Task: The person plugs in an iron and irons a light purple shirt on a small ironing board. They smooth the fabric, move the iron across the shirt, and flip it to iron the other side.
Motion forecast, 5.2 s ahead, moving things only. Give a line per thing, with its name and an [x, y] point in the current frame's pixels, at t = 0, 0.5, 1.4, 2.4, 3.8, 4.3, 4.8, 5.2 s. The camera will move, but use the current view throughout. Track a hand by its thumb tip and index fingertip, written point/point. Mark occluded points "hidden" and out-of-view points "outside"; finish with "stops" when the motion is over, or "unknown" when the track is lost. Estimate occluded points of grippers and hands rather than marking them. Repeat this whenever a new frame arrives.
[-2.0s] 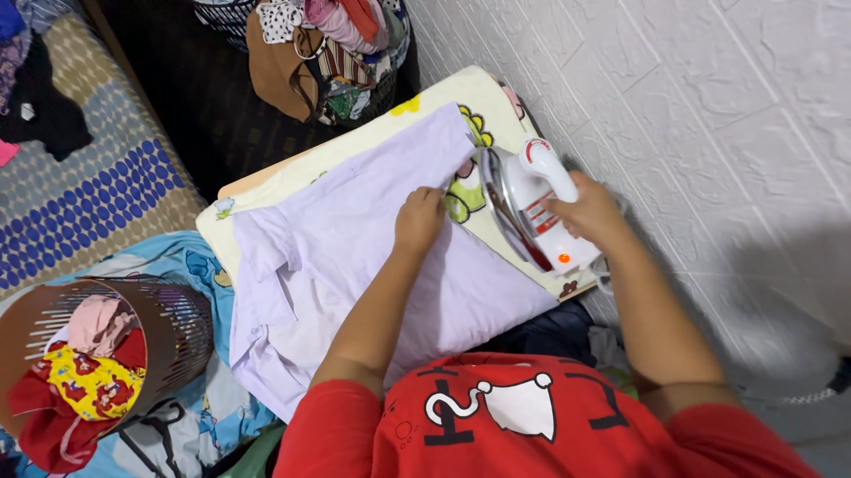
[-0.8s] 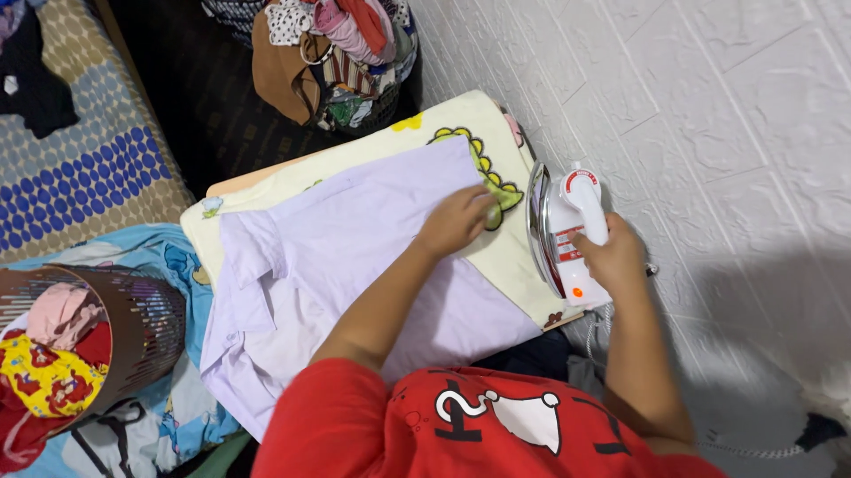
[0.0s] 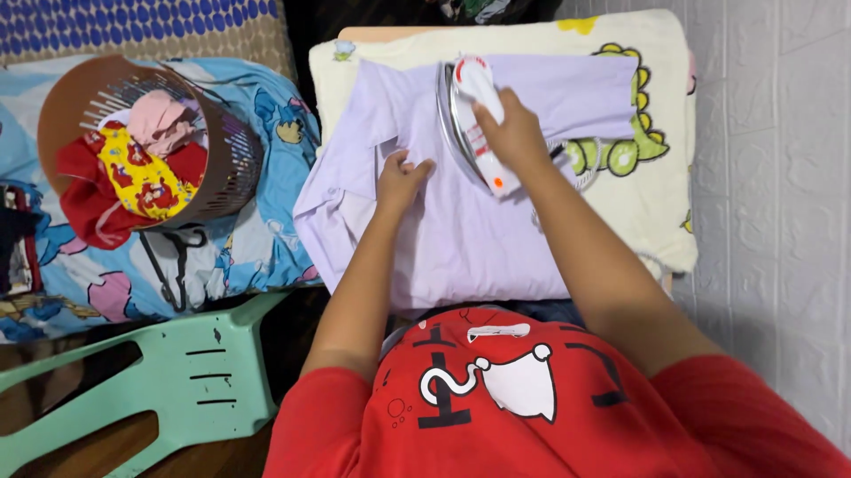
white and red electric iron: [475, 126] [546, 253] [555, 160] [540, 170] [509, 145] [500, 128] [491, 164] [513, 222]
left hand: [428, 165]/[403, 153] [439, 175]/[414, 152] [630, 229]/[641, 222] [450, 193]/[438, 172] [420, 146]/[407, 131] [413, 146]/[391, 127] [416, 159]/[404, 131] [416, 162]/[399, 132]
right hand: [474, 106]/[494, 94] [551, 243]/[563, 241] [597, 298]/[609, 275] [670, 137]/[662, 127] [498, 128]/[506, 133] [487, 102]/[497, 117] [479, 152]/[489, 156] [507, 213]/[512, 219]

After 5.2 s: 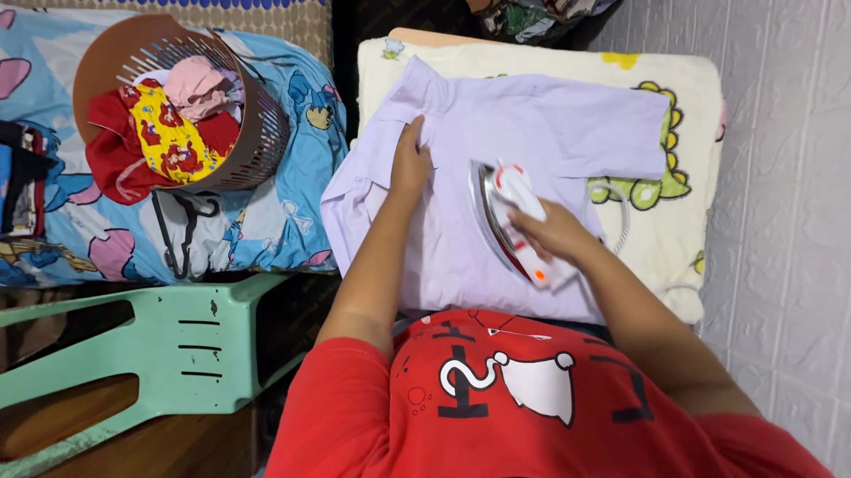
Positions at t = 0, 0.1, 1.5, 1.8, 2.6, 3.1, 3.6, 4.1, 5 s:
white and red electric iron: [516, 223] [523, 237] [505, 238] [478, 167] [492, 206] [535, 250] [572, 168] [613, 224] [620, 239]
left hand: [428, 150]/[417, 118] [447, 166]/[419, 138] [431, 144]/[421, 127] [425, 141]/[416, 129] [418, 149]/[416, 130] [490, 182]/[487, 157] [507, 191]/[495, 151] [482, 220]/[478, 198] [481, 209]/[471, 191]
right hand: [511, 213]/[515, 221] [517, 232]/[524, 232] [498, 228]/[506, 226] [470, 160]/[476, 170] [483, 194]/[490, 188] [528, 245]/[536, 237] [575, 158]/[581, 165] [614, 214]/[617, 215] [619, 229]/[623, 238]

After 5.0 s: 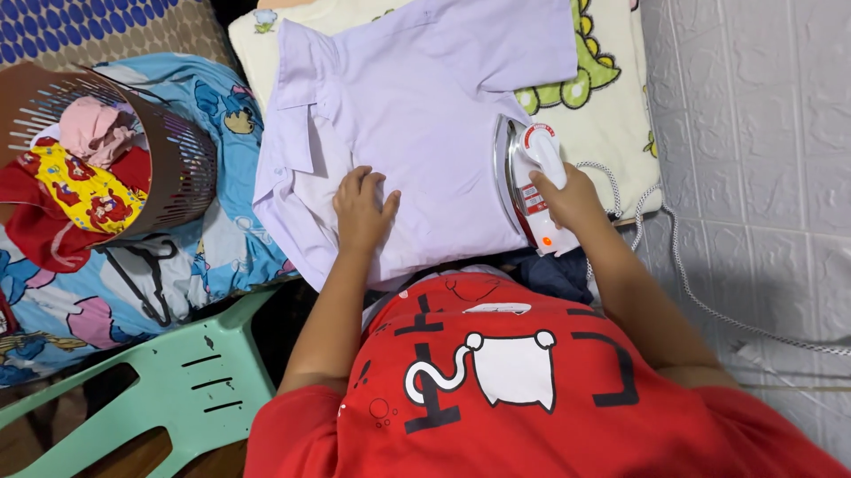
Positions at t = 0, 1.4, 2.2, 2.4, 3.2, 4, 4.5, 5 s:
white and red electric iron: [535, 185] [524, 167] [550, 223] [500, 181] [462, 238] [507, 210] [415, 70] [393, 69]
light purple collared shirt: [406, 139] [406, 139] [406, 139] [415, 143] [432, 146] [415, 163] [410, 151] [410, 151]
left hand: [396, 195]/[380, 180] [422, 193]/[401, 156] [401, 200]/[364, 164] [386, 180]/[348, 151] [369, 172]/[340, 141] [365, 135]/[363, 114] [327, 62]/[292, 63] [325, 65]/[297, 61]
right hand: [531, 174]/[542, 181] [523, 157]/[532, 167] [549, 229]/[551, 225] [500, 186]/[506, 182] [459, 244]/[467, 227] [506, 216]/[510, 203] [399, 50]/[412, 23] [380, 63]/[391, 61]

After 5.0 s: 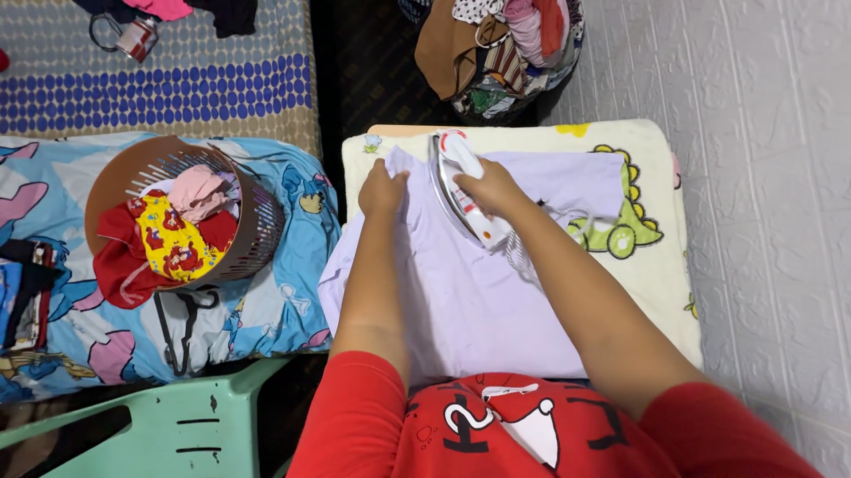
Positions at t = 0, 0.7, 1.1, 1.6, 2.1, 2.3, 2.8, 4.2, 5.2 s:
white and red electric iron: [465, 189] [550, 204] [556, 207] [562, 229] [544, 202] [538, 201] [563, 198] [681, 284] [656, 302]
light purple collared shirt: [459, 259] [459, 259] [459, 259] [459, 259] [459, 259] [459, 259] [459, 259] [493, 241] [475, 240]
left hand: [406, 174]/[384, 167] [415, 167]/[403, 151] [425, 191]/[408, 162] [424, 197]/[408, 169] [425, 192]/[410, 163] [425, 190]/[409, 163] [426, 190]/[411, 163] [614, 213]/[620, 206] [620, 164]/[619, 157]
right hand: [458, 183]/[464, 182] [550, 192]/[555, 194] [555, 197]/[559, 201] [560, 220]/[563, 223] [543, 201]/[546, 204] [536, 195]/[541, 199] [563, 189]/[570, 189] [691, 271]/[694, 279] [621, 210]/[625, 205]

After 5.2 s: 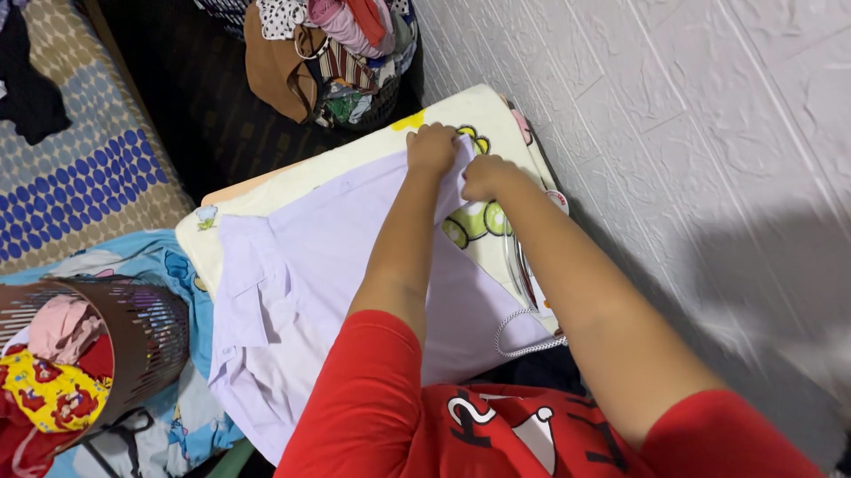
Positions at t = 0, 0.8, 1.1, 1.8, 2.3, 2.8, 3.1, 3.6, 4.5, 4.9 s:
white and red electric iron: [535, 259] [541, 275] [547, 265] [374, 216] [445, 184] [452, 162] [468, 193] [454, 197] [409, 203] [470, 181]
left hand: [456, 141]/[454, 134] [459, 152]/[450, 143] [445, 214]/[437, 189] [260, 273]/[236, 260] [258, 270]/[235, 256] [258, 267]/[237, 252] stops
right hand: [470, 187]/[475, 178] [533, 245]/[556, 223] [549, 271]/[553, 265] [351, 203]/[377, 200] [433, 163]/[454, 169] [441, 134]/[466, 145] [457, 166]/[483, 176] [441, 175]/[458, 191] [395, 190]/[414, 184] [461, 159]/[478, 170]

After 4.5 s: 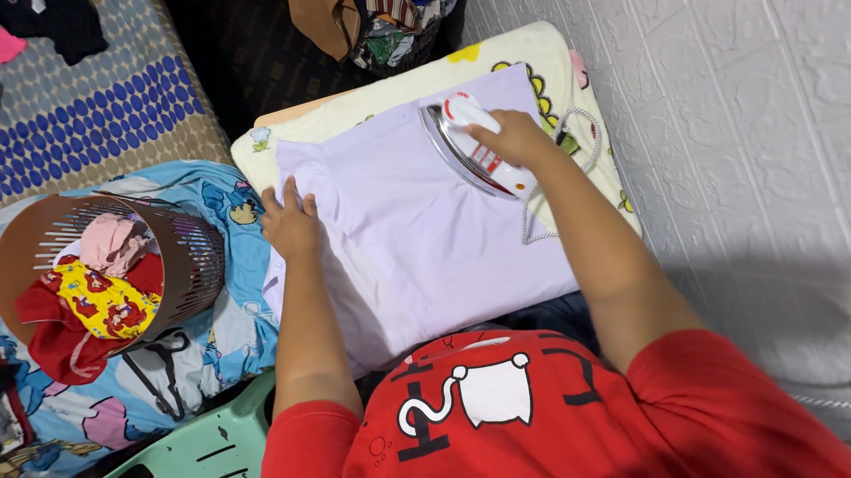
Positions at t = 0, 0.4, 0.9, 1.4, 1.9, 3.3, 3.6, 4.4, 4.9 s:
white and red electric iron: [476, 147] [536, 131] [528, 111] [530, 110] [462, 157] [520, 104] [535, 136] [521, 106] [440, 135]
left hand: [312, 198]/[291, 180] [312, 200]/[291, 182] [311, 202]/[291, 184] [312, 202]/[293, 184] [328, 219]/[310, 198] stops
right hand: [468, 129]/[483, 127] [536, 103]/[549, 118] [527, 79]/[543, 94] [526, 81]/[537, 97] [453, 139]/[470, 140] [518, 78]/[544, 83] [532, 102]/[551, 115] [518, 76]/[535, 91] [429, 117]/[450, 118]

